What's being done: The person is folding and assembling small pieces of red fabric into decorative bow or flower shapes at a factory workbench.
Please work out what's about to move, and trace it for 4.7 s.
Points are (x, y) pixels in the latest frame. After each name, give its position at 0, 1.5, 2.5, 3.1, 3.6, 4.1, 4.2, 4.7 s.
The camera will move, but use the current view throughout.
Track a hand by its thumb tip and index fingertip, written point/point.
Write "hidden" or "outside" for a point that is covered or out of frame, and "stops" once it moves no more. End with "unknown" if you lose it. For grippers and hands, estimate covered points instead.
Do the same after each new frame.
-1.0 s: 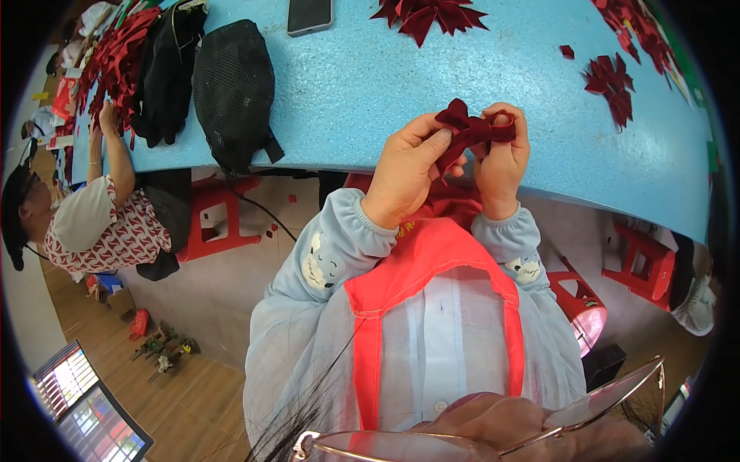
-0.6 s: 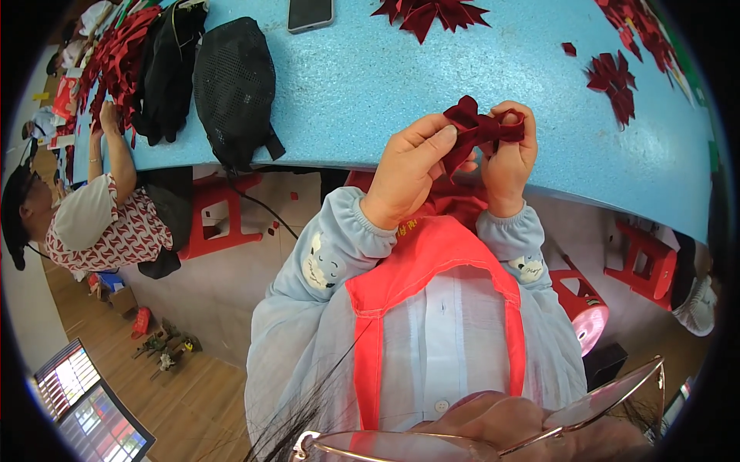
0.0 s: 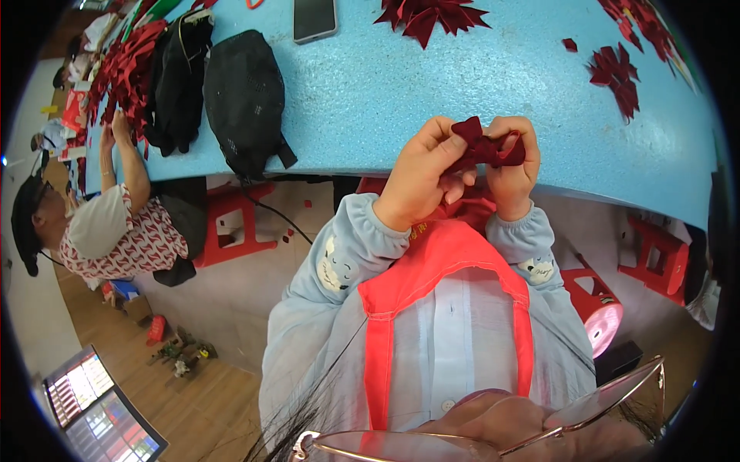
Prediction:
dark red velvet bow: (486, 149) (465, 135) (464, 115) (477, 112) (469, 100) (459, 93) (465, 95) (466, 94)
left hand: (459, 134)/(471, 131) (440, 118)/(447, 123) (433, 94)/(436, 98) (458, 98)/(466, 100) (450, 86)/(456, 85) (441, 82)/(450, 72) (444, 76)/(451, 72) (439, 73)/(443, 78)
right hand: (512, 132)/(495, 128) (487, 116)/(489, 120) (495, 97)/(483, 96) (495, 92)/(484, 92) (487, 79)/(474, 77) (482, 74)/(469, 68) (488, 76)/(475, 70) (501, 74)/(481, 85)

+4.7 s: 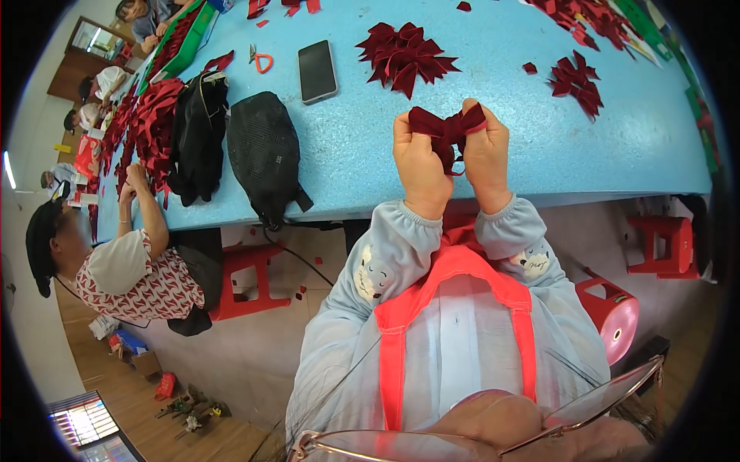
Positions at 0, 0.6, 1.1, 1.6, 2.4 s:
left hand: (424, 115)/(427, 119) (433, 115)/(433, 116) (426, 119)/(425, 121) (429, 120)/(428, 121) (437, 126)/(437, 121)

